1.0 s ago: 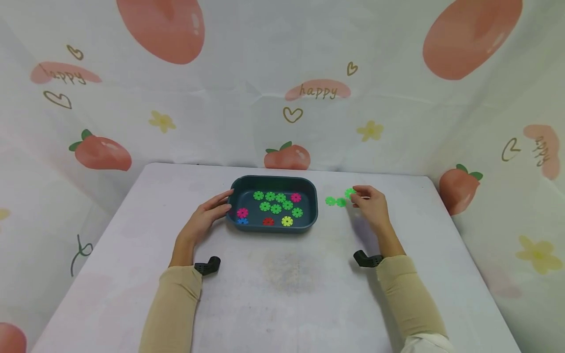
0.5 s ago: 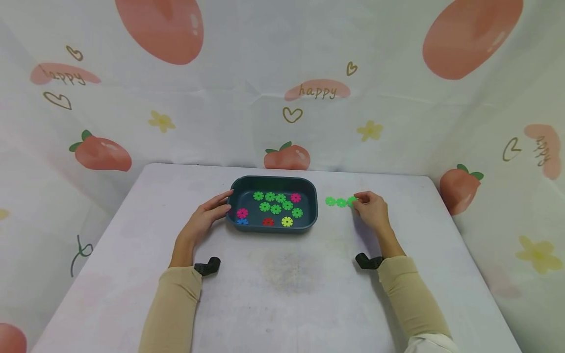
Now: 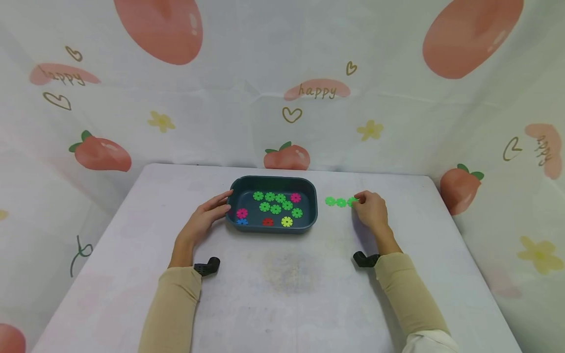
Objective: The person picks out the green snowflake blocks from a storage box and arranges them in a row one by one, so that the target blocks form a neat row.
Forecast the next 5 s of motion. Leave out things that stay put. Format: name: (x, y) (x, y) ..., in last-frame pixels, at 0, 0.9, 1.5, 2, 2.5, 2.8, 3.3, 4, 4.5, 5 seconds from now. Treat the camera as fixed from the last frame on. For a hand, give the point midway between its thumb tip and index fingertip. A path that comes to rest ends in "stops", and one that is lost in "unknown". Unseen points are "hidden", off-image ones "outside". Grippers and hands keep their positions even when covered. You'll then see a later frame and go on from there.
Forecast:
right hand: (354, 201) (361, 178) (341, 176) (329, 179) (316, 182) unknown

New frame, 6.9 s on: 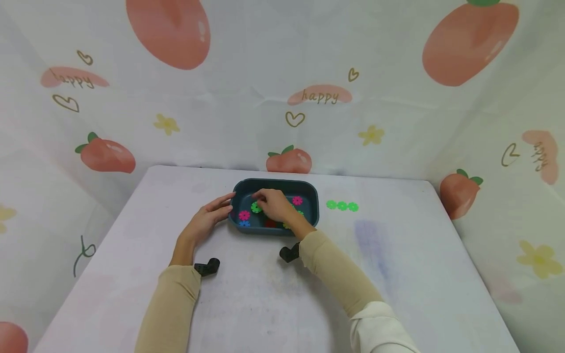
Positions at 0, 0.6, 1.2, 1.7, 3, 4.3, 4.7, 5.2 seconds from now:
green snowflake block: (257, 207) (261, 203) (275, 199) (289, 193) (333, 200) (364, 205) stops
right hand: (251, 200) (259, 200) (275, 197) (289, 191) (333, 197) (367, 203) stops

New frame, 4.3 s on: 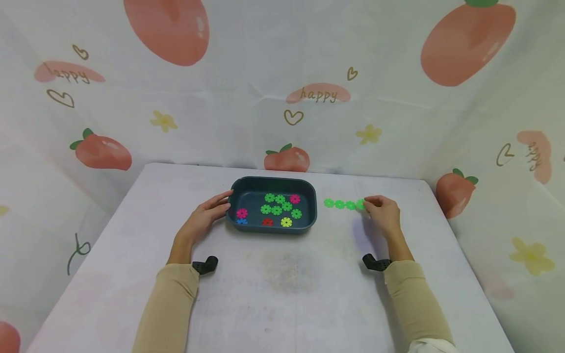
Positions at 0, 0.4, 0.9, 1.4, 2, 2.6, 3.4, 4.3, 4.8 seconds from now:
right hand: (364, 202) (365, 203) (363, 203) (361, 191) (348, 180) (324, 183) (292, 184) (273, 190) (264, 199)

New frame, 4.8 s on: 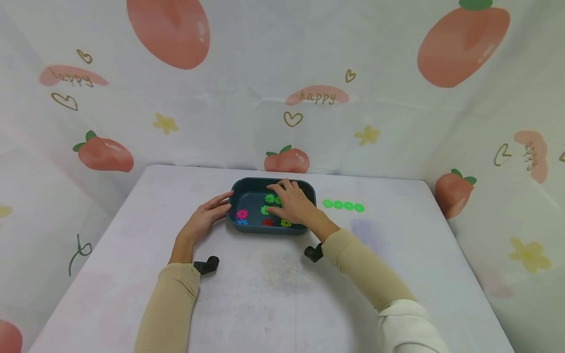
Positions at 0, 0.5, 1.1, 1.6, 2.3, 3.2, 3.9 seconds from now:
green snowflake block: (266, 210) (266, 210) (266, 209) (263, 211) (258, 208) (271, 197) (291, 196)
right hand: (264, 200) (261, 201) (260, 207) (258, 209) (252, 209) (268, 196) (287, 194)

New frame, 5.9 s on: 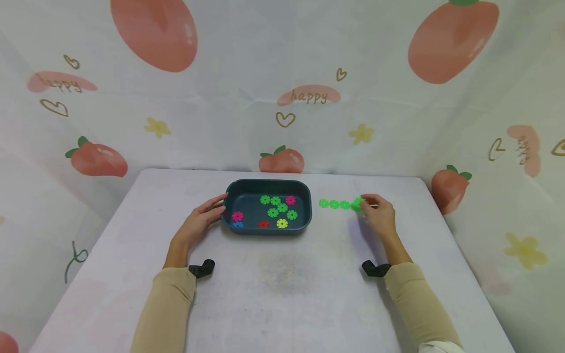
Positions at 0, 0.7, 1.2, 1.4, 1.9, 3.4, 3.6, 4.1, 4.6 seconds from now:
right hand: (360, 200) (368, 204) (367, 206) (367, 205) (367, 191) (323, 183) (316, 184) (295, 188) (280, 192)

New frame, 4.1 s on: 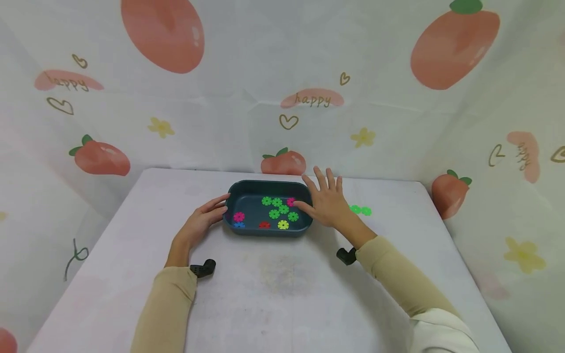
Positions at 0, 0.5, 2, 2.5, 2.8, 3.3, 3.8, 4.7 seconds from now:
green snowflake block: (267, 201) (267, 201) (267, 201) (265, 201) (261, 205) (257, 208) stops
right hand: (297, 190) (282, 194) (255, 195) (252, 199) (251, 201) (251, 206) (251, 210) (252, 211)

